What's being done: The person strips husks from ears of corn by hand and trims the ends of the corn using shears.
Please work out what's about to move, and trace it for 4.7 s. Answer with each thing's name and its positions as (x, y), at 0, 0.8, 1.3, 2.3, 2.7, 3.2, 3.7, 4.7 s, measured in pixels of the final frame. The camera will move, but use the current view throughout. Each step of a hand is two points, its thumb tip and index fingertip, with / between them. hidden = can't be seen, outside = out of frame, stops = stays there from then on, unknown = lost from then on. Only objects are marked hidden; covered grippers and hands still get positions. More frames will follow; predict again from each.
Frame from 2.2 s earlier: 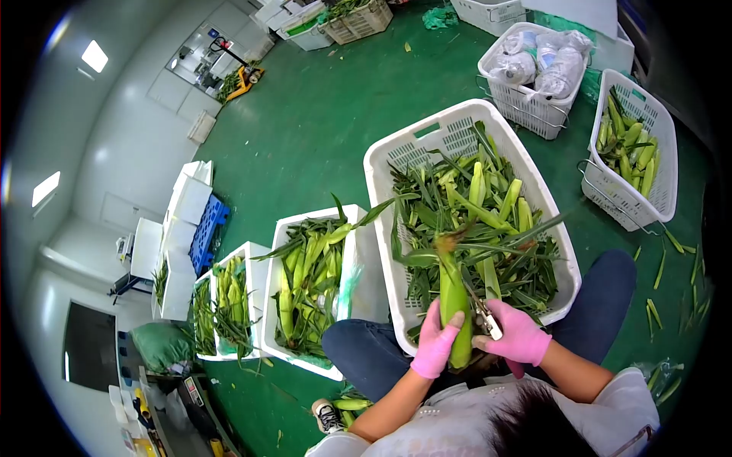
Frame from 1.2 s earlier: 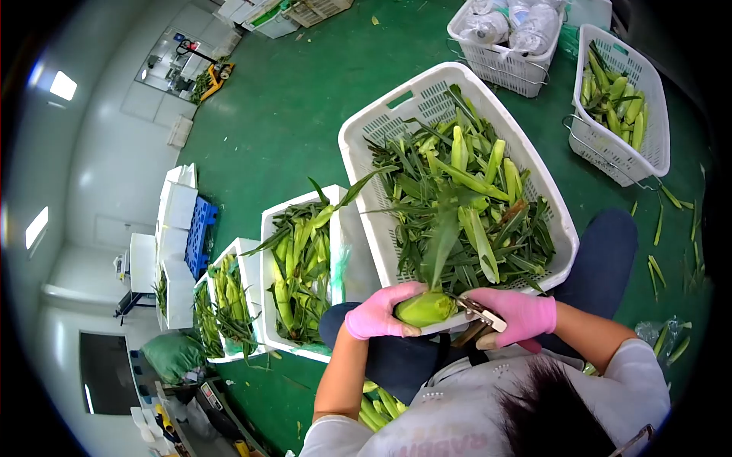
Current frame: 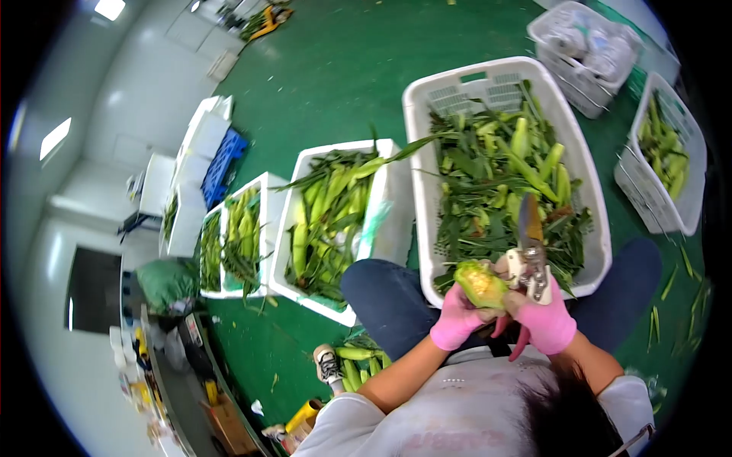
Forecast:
red-handled pruning shears: (533, 268) (510, 293) (521, 287) (544, 242) (546, 272) (527, 264) (521, 286) (511, 287)
ear of corn: (300, 238) (300, 238) (297, 229) (493, 256) (468, 222) (460, 255) (449, 236) (324, 368)
left hand: (494, 315)/(483, 267) (295, 304)/(288, 299) (309, 245)/(299, 248) (476, 259)/(489, 271) (508, 228)/(485, 187) (468, 268)/(464, 230) (432, 249)/(453, 217) (328, 367)/(335, 358)
right hand: (503, 302)/(497, 271) (493, 317)/(493, 301) (512, 308)/(512, 285) (538, 265)/(538, 255) (531, 304)/(521, 268) (519, 292)/(520, 274) (508, 320)/(508, 298) (503, 296)/(493, 288)

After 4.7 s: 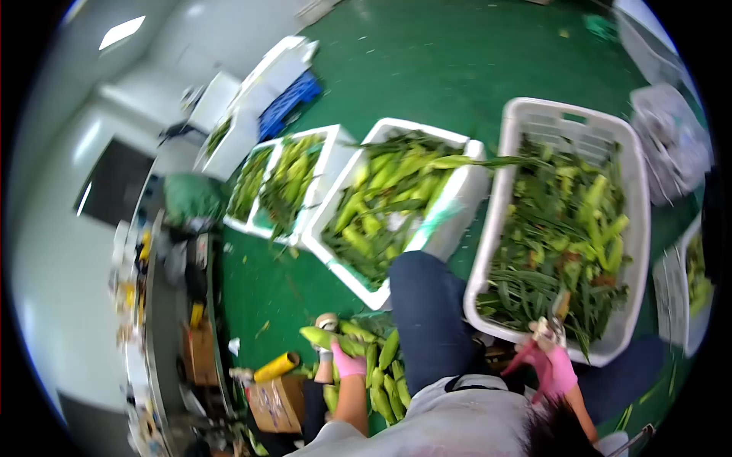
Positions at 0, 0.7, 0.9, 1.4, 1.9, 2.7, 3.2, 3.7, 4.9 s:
red-handled pruning shears: (551, 334) (544, 344) (550, 335) (585, 323) (612, 318) (633, 300) (564, 334) (581, 333) (611, 358)
ear of corn: hidden (397, 166) (418, 164) (491, 183) (584, 292) (562, 290) (562, 272) (546, 319) (568, 334)
left hand: (336, 341)/(345, 335) (392, 169)/(390, 172) (429, 175)/(411, 176) (478, 209)/(511, 203) (560, 320)/(573, 275) (536, 298)/(570, 275) (561, 283)/(560, 274) (535, 330)/(546, 320) (559, 367)/(579, 331)
right hand: (543, 340)/(534, 327) (535, 350)/(531, 333) (541, 344)/(532, 336) (563, 353)/(574, 304) (595, 342)/(614, 292) (613, 316)/(616, 301) (546, 350)/(568, 314) (569, 350)/(576, 325) (577, 366)/(589, 343)

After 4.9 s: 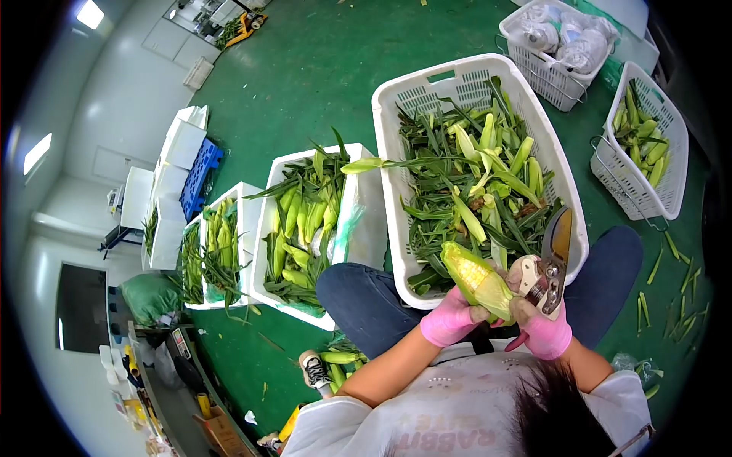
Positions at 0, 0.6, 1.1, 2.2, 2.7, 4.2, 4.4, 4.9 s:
red-handled pruning shears: (548, 281) (439, 308) (447, 296) (515, 244) (524, 271) (511, 255) (514, 250) (510, 217)
ear of corn: (478, 281) (345, 393) hidden hidden hidden hidden hidden hidden
ear of corn: hidden hidden (297, 217) (457, 219) (449, 254) (474, 236) (446, 227) (491, 260)
left hand: (486, 316)/(501, 270) (359, 399)/(339, 398) (293, 239)/(293, 239) (463, 269)/(449, 230) (440, 294)/(450, 247) (464, 258)/(453, 216) (424, 238)/(433, 212) (479, 274)/(493, 240)
right hand: (509, 307)/(511, 278) (437, 325)/(426, 310) (432, 333)/(426, 318) (500, 274)/(511, 217) (520, 303)/(509, 287) (496, 278)/(498, 259) (503, 273)/(502, 269) (496, 241)/(503, 204)

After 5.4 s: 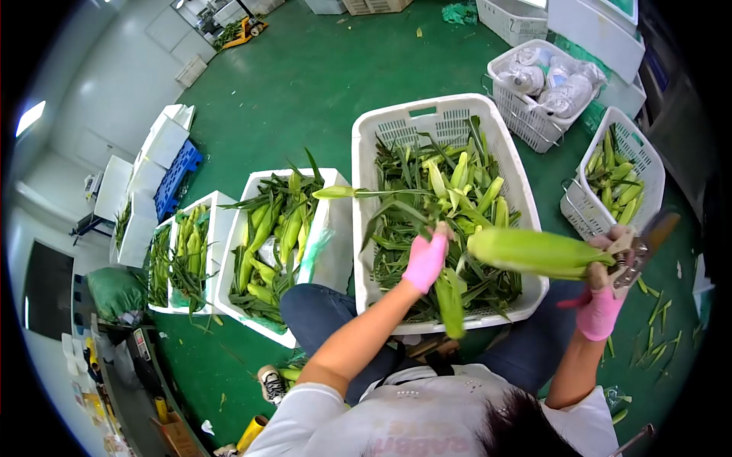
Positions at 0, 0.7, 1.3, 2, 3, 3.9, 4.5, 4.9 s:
red-handled pruning shears: (627, 260) (441, 275) (440, 174) (437, 275) (383, 181) (458, 287) (454, 300) (463, 303)
ear of corn: (535, 252) (330, 347) hidden hidden hidden hidden hidden hidden
ear of corn: hidden (288, 234) (288, 234) (288, 226) (344, 304) (419, 275) (414, 282) (390, 238)
pale husk piece with long leaf: (334, 192) (334, 192) (334, 192) (334, 192) (347, 181) hidden hidden hidden
left hand: (442, 223)/(444, 233) (346, 365)/(343, 342) (271, 397)/(256, 394) (287, 231)/(282, 228) (339, 307)/(360, 288) (402, 300)/(415, 264) (417, 308)/(418, 263) (379, 233)/(376, 217)
right hand: (592, 267)/(614, 230) (441, 302)/(432, 285) (438, 187)/(437, 171) (435, 289)/(441, 271) (382, 195)/(392, 179) (450, 309)/(448, 290) (449, 327)/(442, 303) (451, 325)/(447, 300)

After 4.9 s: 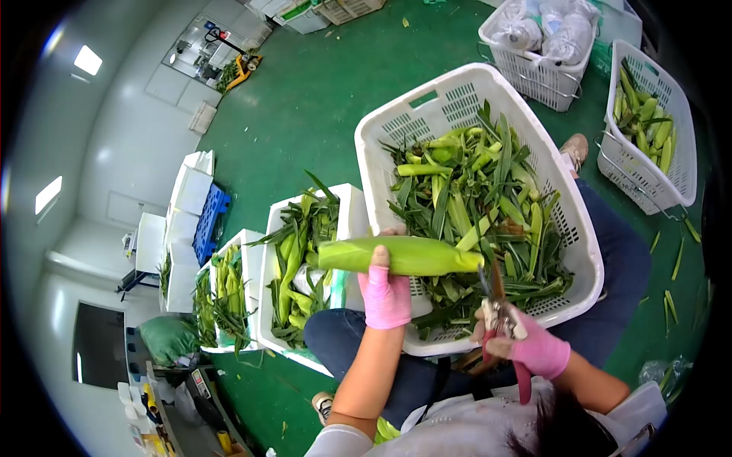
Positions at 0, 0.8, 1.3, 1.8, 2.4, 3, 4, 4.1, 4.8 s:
red-handled pruning shears: (500, 318) (482, 344) (483, 346) hidden hidden (502, 284) (491, 309) (487, 313) (485, 278)
ear of corn: (398, 256) (420, 288) (343, 418) hidden hidden hidden hidden hidden hidden
ear of corn: hidden hidden hidden hidden (288, 249) (445, 255) (445, 283) (445, 288) (423, 278)
left hand: (380, 253)/(381, 232) (375, 261)/(404, 255) (328, 414)/(329, 404) (284, 319)/(283, 313) (281, 249)/(305, 252) (447, 289)/(424, 255) (453, 304)/(454, 262) (455, 305)/(459, 262) (389, 287)/(417, 268)
right hand: (485, 348)/(481, 316) (483, 368)/(471, 352) (478, 358)/(469, 341) unknown

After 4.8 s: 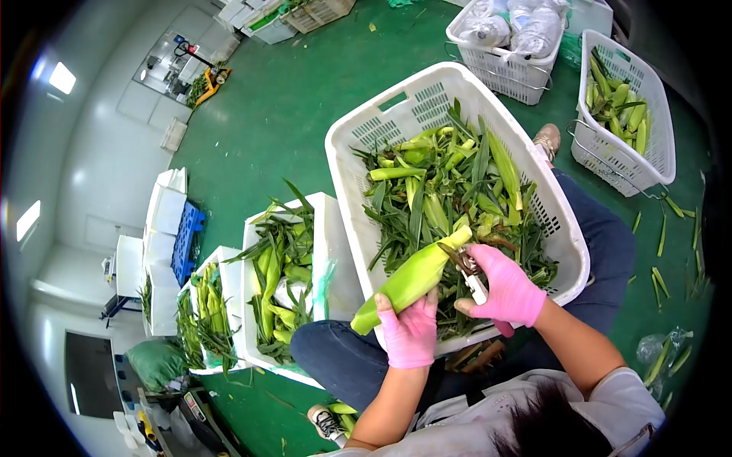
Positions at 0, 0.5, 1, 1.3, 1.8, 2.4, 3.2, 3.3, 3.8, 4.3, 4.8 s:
red-handled pruning shears: (470, 275) (467, 302) (457, 292) (471, 295) (452, 305) (498, 281) (479, 291) (490, 293) (475, 287) (466, 345) (481, 239)
ear of corn: (406, 282) (302, 408) hidden hidden hidden hidden hidden hidden hidden hidden hidden
ear of corn: (320, 262) (320, 262) (320, 262) (321, 253) (281, 241) (443, 281) (430, 277) (415, 268) (386, 273) (400, 287) (356, 370)
left hand: (372, 294)/(399, 273) (291, 406)/(301, 396) (272, 332)/(271, 327) (327, 256)/(323, 258) (277, 238)/(294, 225) (436, 312)/(432, 259) (443, 300)/(420, 254) (437, 284)/(399, 239) (383, 279)/(336, 249) (370, 257)/(404, 247) (339, 367)/(376, 344)
right hand: (461, 303)/(466, 253) (472, 310)/(455, 317) (456, 293)/(446, 296) (472, 304)/(462, 298) (446, 340)/(440, 296) (489, 316)/(490, 269) (468, 331)/(465, 307) (478, 328)/(473, 308) (463, 319)/(452, 288) (476, 377)/(458, 364) (496, 218)/(472, 231)

